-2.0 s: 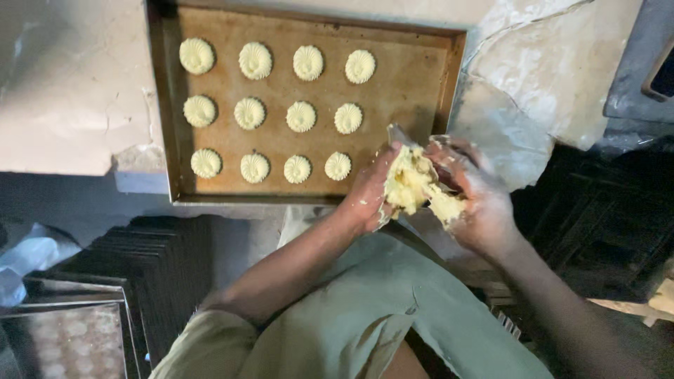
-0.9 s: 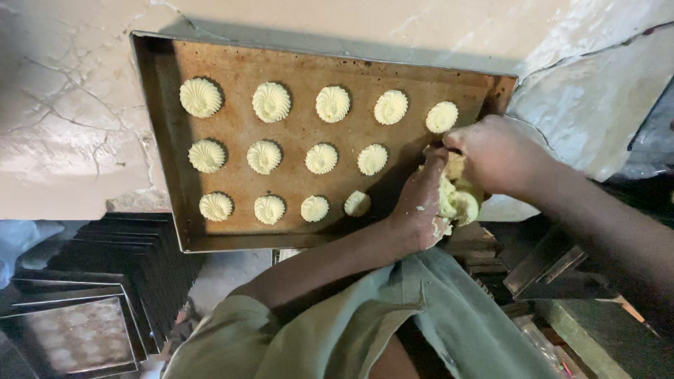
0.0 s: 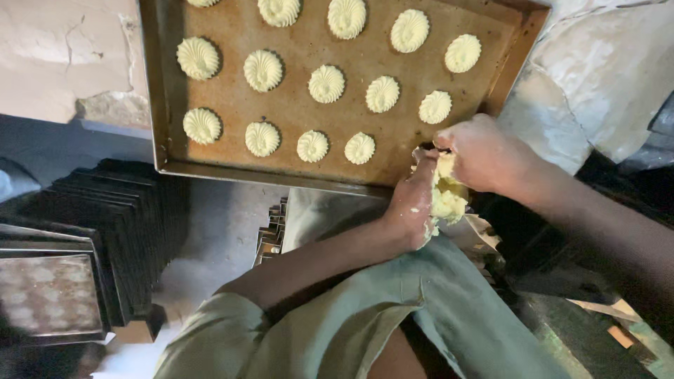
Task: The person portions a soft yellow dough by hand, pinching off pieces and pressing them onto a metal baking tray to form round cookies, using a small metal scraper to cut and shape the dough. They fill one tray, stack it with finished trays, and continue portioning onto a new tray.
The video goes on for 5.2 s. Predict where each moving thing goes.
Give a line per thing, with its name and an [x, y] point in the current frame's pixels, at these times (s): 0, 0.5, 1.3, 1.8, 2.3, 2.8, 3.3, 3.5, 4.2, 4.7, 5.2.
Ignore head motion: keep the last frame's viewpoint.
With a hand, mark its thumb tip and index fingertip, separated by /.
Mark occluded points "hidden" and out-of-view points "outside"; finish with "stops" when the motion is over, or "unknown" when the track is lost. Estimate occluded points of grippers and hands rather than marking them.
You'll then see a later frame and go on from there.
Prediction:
metal baking tray: [332, 79] [332, 79] [332, 79] [332, 79] [332, 79] [332, 79] [332, 79] [332, 79] [330, 76] [353, 187] outside
lump of yellow dough: [448, 194] [435, 206] [412, 189] [405, 88] [283, 153] [351, 148] [446, 143] [430, 137] [362, 191] [300, 240] [327, 235]
small metal nozzle: [425, 151] [410, 138] [380, 112] [364, 71] [315, 67] [377, 74] [443, 72] [434, 79] [375, 138] [334, 209] [367, 228]
left hand: [430, 159]/[449, 168] [418, 166]/[448, 170] [385, 126]/[411, 116] [367, 119]/[356, 47] [301, 91]/[351, 96] [362, 81]/[398, 109] [447, 99]/[462, 64] [431, 93]/[446, 92] [368, 132]/[413, 168] [303, 234]/[333, 216] [353, 229]/[351, 232]
right hand: [457, 164]/[453, 156] [439, 212]/[446, 192] [405, 208]/[395, 156] [416, 61]/outside [252, 172]/[226, 25] [350, 171]/[362, 133] [521, 7]/[468, 15] [456, 65]/[459, 9] [497, 84]/[514, 76] [370, 283]/[379, 268] outside

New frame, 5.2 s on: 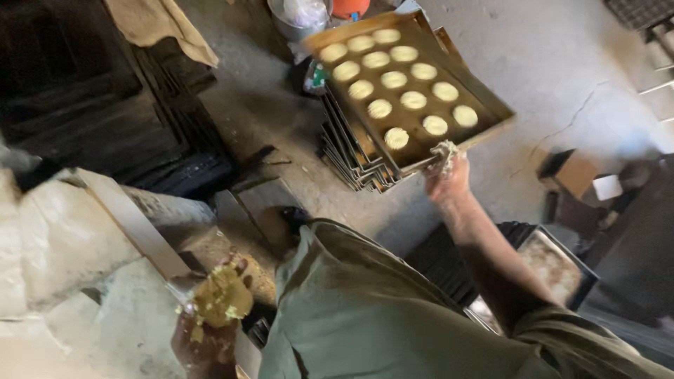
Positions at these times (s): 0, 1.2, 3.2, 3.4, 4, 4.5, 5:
metal baking tray: [409, 89] [351, 65] hidden hidden hidden hidden hidden
metal baking tray: hidden hidden hidden hidden [132, 336] outside outside
lump of yellow dough: [221, 297] [158, 286] outside outside outside outside outside
small metal nozzle: [183, 290] [125, 301] outside outside outside outside outside
left hand: [185, 307]/[209, 279] [146, 293]/[155, 267] outside outside outside outside outside
right hand: [443, 139]/[442, 140] [275, 99]/[277, 93] unknown

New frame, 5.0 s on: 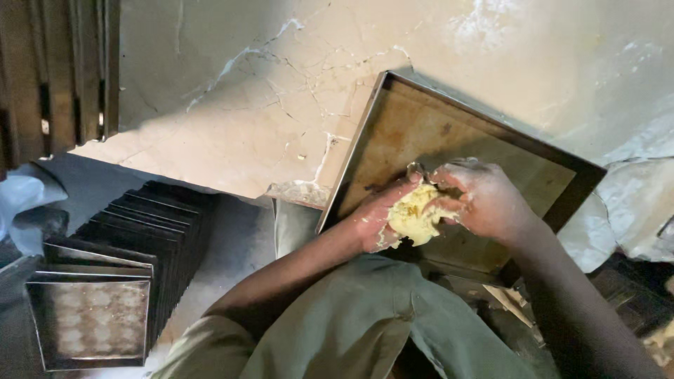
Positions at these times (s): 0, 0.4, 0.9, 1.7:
lump of yellow dough: [415, 214] [438, 174] [433, 199] [409, 236]
small metal nozzle: [416, 172] [411, 133] [406, 156] [384, 200]
left hand: [413, 179]/[440, 190] [421, 141]/[435, 140] [408, 152]/[432, 159] [392, 200]/[416, 205]
right hand: [430, 206]/[436, 181] [433, 159]/[435, 137] [419, 167]/[418, 148] [411, 217]/[400, 202]

